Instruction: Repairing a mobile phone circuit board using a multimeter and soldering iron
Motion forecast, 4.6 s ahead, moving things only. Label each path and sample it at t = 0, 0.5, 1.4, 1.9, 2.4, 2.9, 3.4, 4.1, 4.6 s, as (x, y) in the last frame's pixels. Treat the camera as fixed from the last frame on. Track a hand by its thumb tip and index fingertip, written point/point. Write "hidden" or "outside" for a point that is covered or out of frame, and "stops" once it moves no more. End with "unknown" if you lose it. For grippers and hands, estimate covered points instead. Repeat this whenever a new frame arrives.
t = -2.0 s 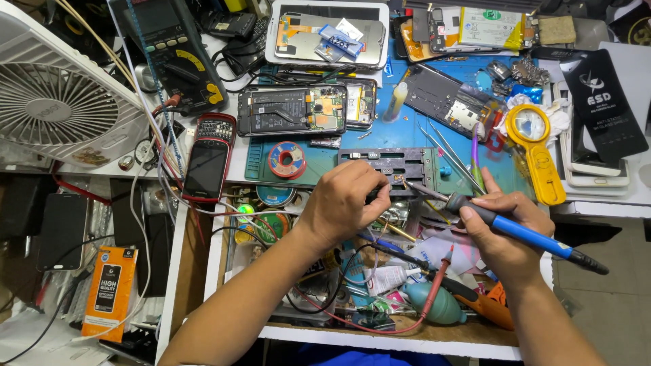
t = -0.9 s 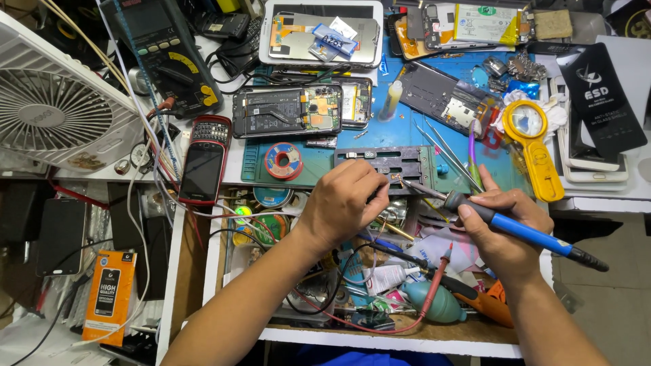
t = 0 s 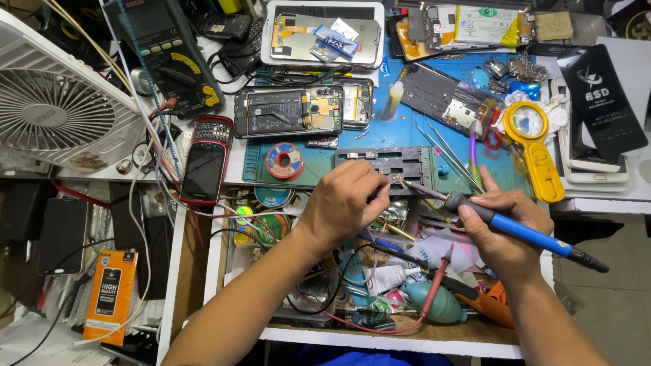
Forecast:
blue-handled soldering iron: (503, 224) (503, 222) outside (580, 91) (578, 192) (513, 232) (507, 231) stops
left hand: (384, 184)/(380, 187) (383, 184)/(381, 186) (375, 182)/(370, 178) (370, 178)/(370, 177) (386, 187)/(385, 184) stops
right hand: (464, 207)/(476, 208) (464, 205)/(475, 205) (541, 6)/outside outside (549, 166)/(561, 166) (482, 216)/(493, 219) (473, 214)/(482, 216) (477, 215)/(485, 218) (471, 215)/(480, 215)

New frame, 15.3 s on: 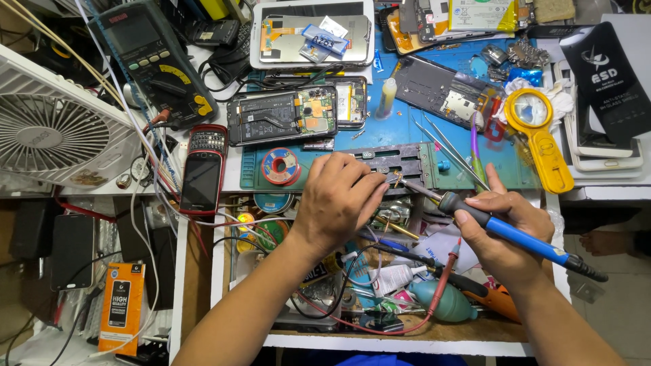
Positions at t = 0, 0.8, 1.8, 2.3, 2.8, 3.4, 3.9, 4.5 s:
blue-handled soldering iron: (498, 227) (507, 224) (521, 220) (548, 228) (550, 228) (548, 229) (551, 232) (543, 229)
left hand: (386, 183)/(381, 178) (393, 187)/(391, 178) (393, 191)/(392, 187) (356, 222)/(361, 221) (368, 217)/(368, 222) (402, 249)/(408, 233) (409, 235)/(392, 248) (399, 166)/(394, 178)
right hand: (461, 213)/(473, 210) (467, 210)/(480, 206) (480, 205)/(491, 198) (514, 204)/(527, 199) (513, 207)/(528, 201) (512, 209)/(526, 202) (515, 210)/(528, 203) (503, 209)/(522, 200)

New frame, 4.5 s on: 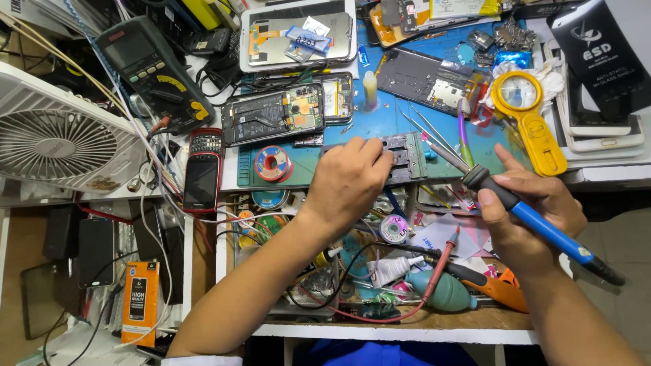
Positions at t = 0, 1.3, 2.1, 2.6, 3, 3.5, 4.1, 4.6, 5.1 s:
blue-handled soldering iron: (524, 211) (520, 211) (481, 222) stops
left hand: (380, 157)/(376, 169) (374, 165)/(379, 157) stops
right hand: (483, 194)/(503, 184) (480, 192)/(497, 184) (445, 206)/(456, 196) (446, 209)/(456, 197) (444, 206)/(454, 197) stops

